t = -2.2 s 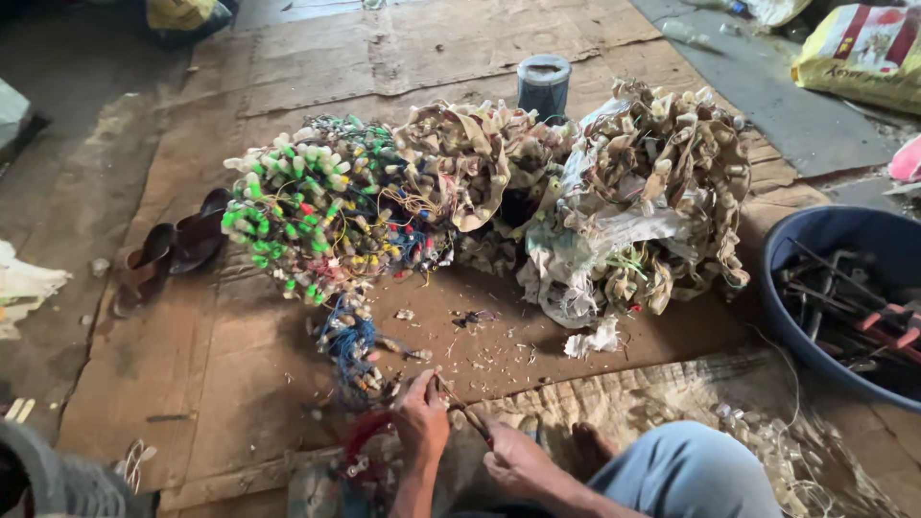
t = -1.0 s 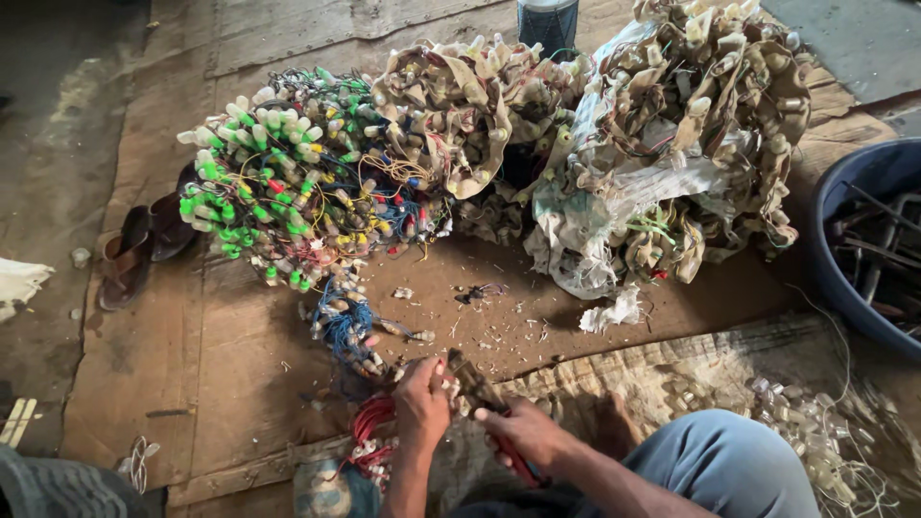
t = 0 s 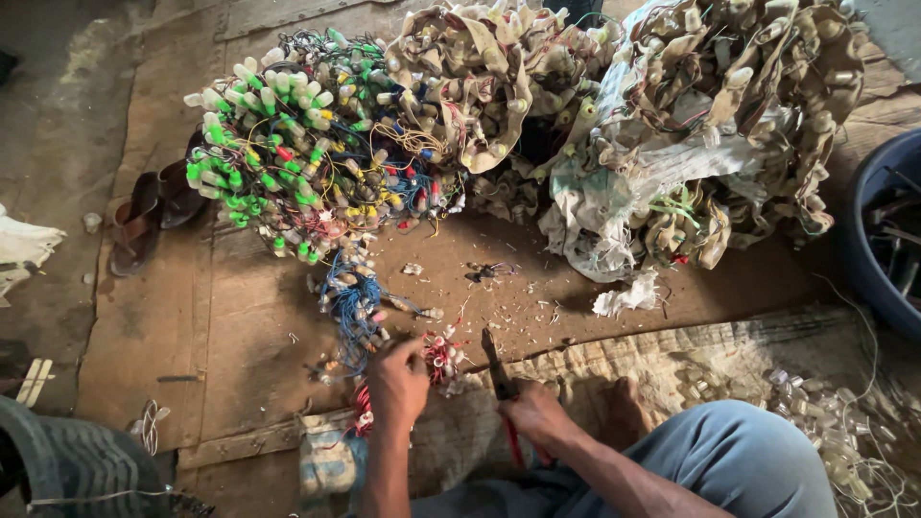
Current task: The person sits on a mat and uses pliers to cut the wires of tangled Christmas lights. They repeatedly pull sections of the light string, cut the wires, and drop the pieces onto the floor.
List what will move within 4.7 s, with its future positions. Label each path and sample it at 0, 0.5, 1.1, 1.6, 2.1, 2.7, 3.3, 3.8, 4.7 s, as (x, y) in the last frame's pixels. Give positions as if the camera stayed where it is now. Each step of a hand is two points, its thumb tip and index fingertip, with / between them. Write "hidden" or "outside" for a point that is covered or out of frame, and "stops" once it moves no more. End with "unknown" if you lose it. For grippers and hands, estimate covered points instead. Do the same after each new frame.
left hand: (419, 355)/(419, 343) (406, 345)/(410, 375) (436, 360)/(440, 327) (442, 357)/(433, 344) (451, 363)/(443, 357) (452, 360)/(451, 339) (455, 366)/(449, 342) (458, 354)/(456, 348) (457, 354)/(452, 339)
right hand: (503, 406)/(511, 415) (500, 409)/(508, 418) (502, 409)/(504, 374) (502, 410)/(505, 379) (501, 412)/(506, 385) (517, 411)/(511, 370) (520, 415)/(510, 369) (520, 408)/(517, 389) (490, 406)/(504, 404)

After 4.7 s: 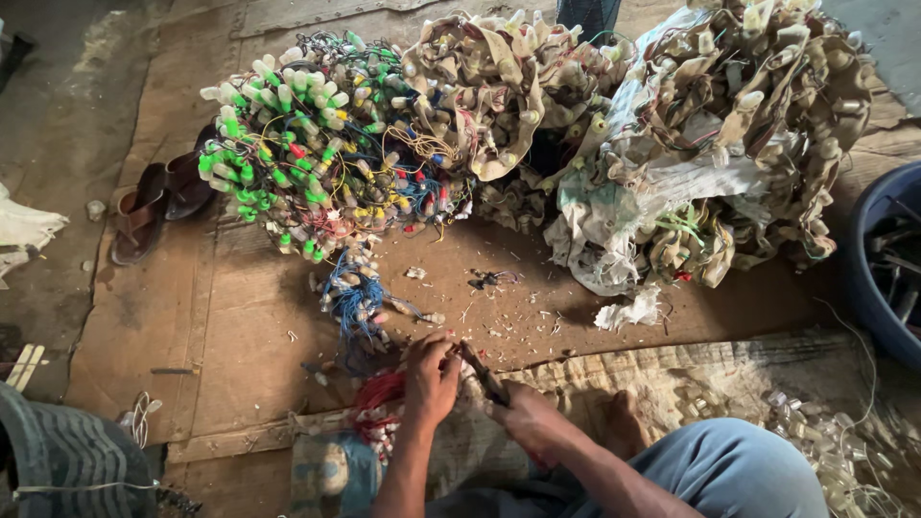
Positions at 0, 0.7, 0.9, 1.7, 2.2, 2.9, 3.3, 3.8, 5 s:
left hand: (456, 356)/(452, 341) (446, 364)/(447, 360) (447, 368)/(446, 363) (466, 360)/(461, 359) (469, 360)/(464, 361) (444, 360)/(453, 345) (444, 355)/(441, 336) (448, 358)/(449, 337) (421, 344)/(408, 336)
right hand: (488, 409)/(502, 408) (512, 406)/(502, 371) (504, 406)/(506, 390) (498, 398)/(503, 394) (490, 397)/(499, 401) (493, 406)/(501, 393) (497, 410)/(502, 390) (497, 407)/(501, 389) (493, 385)/(495, 383)

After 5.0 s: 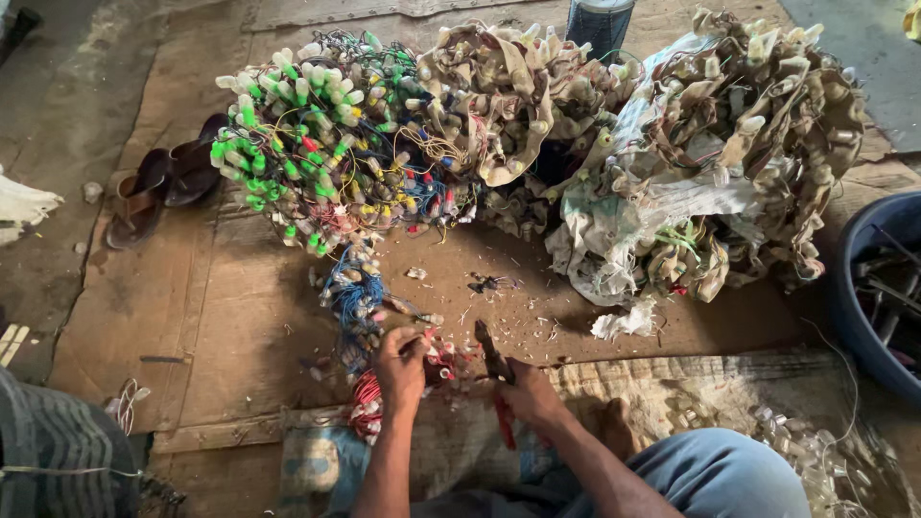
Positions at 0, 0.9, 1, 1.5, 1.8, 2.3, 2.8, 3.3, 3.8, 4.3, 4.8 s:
red-handled pliers: (498, 370) (511, 364) (510, 362) (514, 354) (509, 348) (514, 340) (505, 343) (510, 340) (489, 359) (463, 363) (476, 378)
left hand: (426, 340)/(414, 331) (452, 351)/(447, 333) (469, 363)/(468, 349) (471, 364)/(464, 329) (466, 381)/(479, 340) (465, 375)/(470, 361) (471, 381)/(478, 356) (469, 361)/(470, 354) (438, 340)/(435, 336) (414, 341)/(423, 351) (410, 339)/(420, 339)
right hand: (496, 384)/(497, 382) (502, 378)/(505, 373) (503, 378)/(503, 368) (494, 374)/(508, 354) (492, 364)/(498, 345) (489, 355)/(497, 340) (489, 358)/(494, 346) (492, 348)/(500, 338) (480, 376)/(486, 370) (472, 401)/(466, 390) (505, 404)/(493, 390)

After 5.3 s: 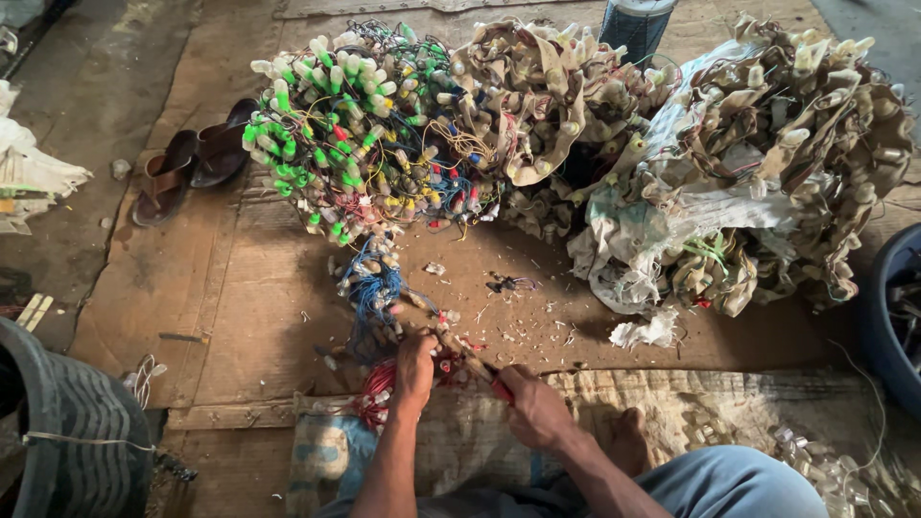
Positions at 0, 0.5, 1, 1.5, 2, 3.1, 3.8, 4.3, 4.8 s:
red-handled pliers: (488, 376) (479, 378) (478, 373) (477, 368) (479, 376) (515, 342) (538, 313) (522, 361) (523, 321)
left hand: (430, 338)/(436, 347) (446, 333)/(446, 339) (464, 342)/(460, 346) (440, 332)/(437, 324) (433, 341)/(434, 328) (446, 334)/(449, 332) (417, 340)/(410, 329) (424, 369)/(424, 354) (434, 390)/(442, 379)
right hand: (514, 402)/(506, 391) (477, 406)/(487, 411) (474, 399)/(484, 413) (483, 397)/(488, 379) (492, 397)/(490, 362) (510, 360)/(518, 377) (545, 347)/(531, 332) (528, 381)/(516, 374) (531, 371)/(510, 342)

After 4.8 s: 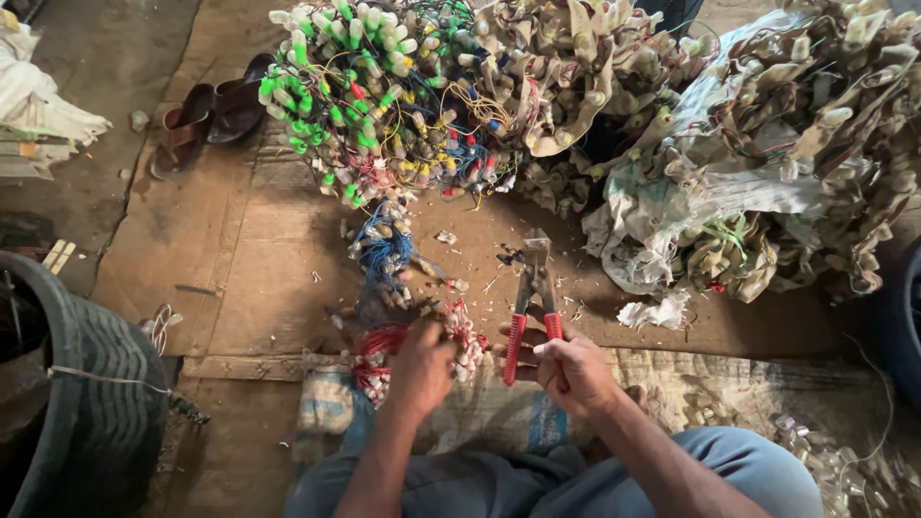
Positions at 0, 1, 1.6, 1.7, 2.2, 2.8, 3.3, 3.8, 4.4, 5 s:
red-handled pliers: (535, 299) (519, 313) (525, 306) (525, 306) (531, 300) (522, 305) (499, 340) (498, 348) (504, 344) (504, 343)
left hand: (442, 364)/(450, 354) (487, 356)/(491, 330) (486, 352)/(495, 337) (488, 351)/(493, 337) (475, 362)/(471, 342) (454, 311)/(453, 311) (436, 302)/(437, 302) (441, 308)/(441, 301) (448, 314)/(445, 302) (447, 314)/(444, 302)
right hand: (540, 349)/(521, 321) (501, 352)/(513, 333) (505, 339)/(518, 326) (503, 341)/(518, 326) (513, 334)/(526, 312) (516, 328)/(526, 304) (509, 361)/(508, 345) (512, 364)/(508, 349) (523, 365)/(509, 340) (509, 353)/(517, 346)

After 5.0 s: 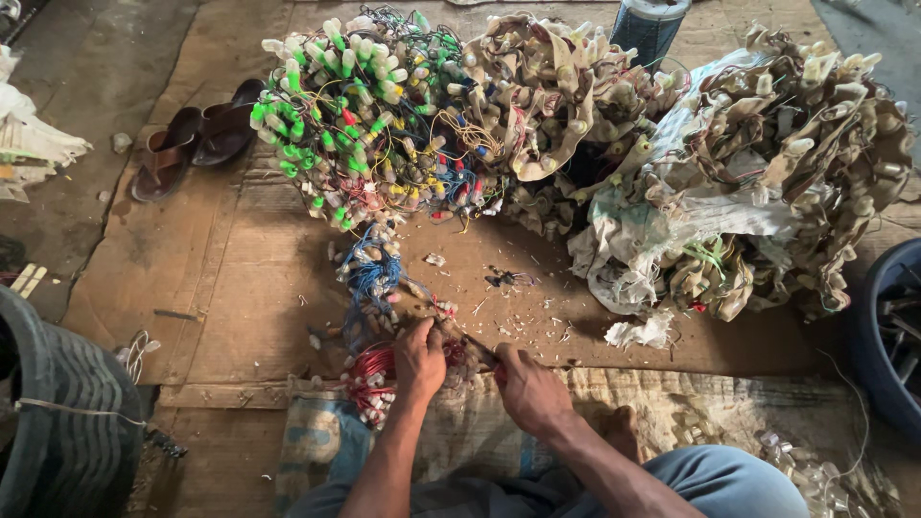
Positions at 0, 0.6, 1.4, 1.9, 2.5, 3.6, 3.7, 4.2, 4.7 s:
red-handled pliers: (492, 360) (510, 335) (532, 332) (502, 353) (515, 369) (510, 368) (523, 364) (505, 341) (506, 341)
bundle of red-wired string lights: (390, 368) (393, 373) (404, 362) (397, 367) (398, 368) (399, 371) (397, 367) (403, 369) (409, 373)
left hand: (436, 330)/(433, 318) (448, 338)/(452, 329) (412, 355)/(413, 349) (450, 347)/(446, 333) (469, 350)/(470, 338) (463, 350)/(463, 340) (467, 347)/(466, 347) (467, 366)/(478, 355) (476, 376)/(484, 363)
right hand: (498, 369)/(505, 362) (504, 350)/(505, 377) (523, 350)/(527, 355) (504, 380)/(508, 374) (539, 395)/(535, 370) (534, 380)/(529, 369) (536, 384)/(533, 369) (494, 365)/(500, 357) (498, 362)/(507, 356)

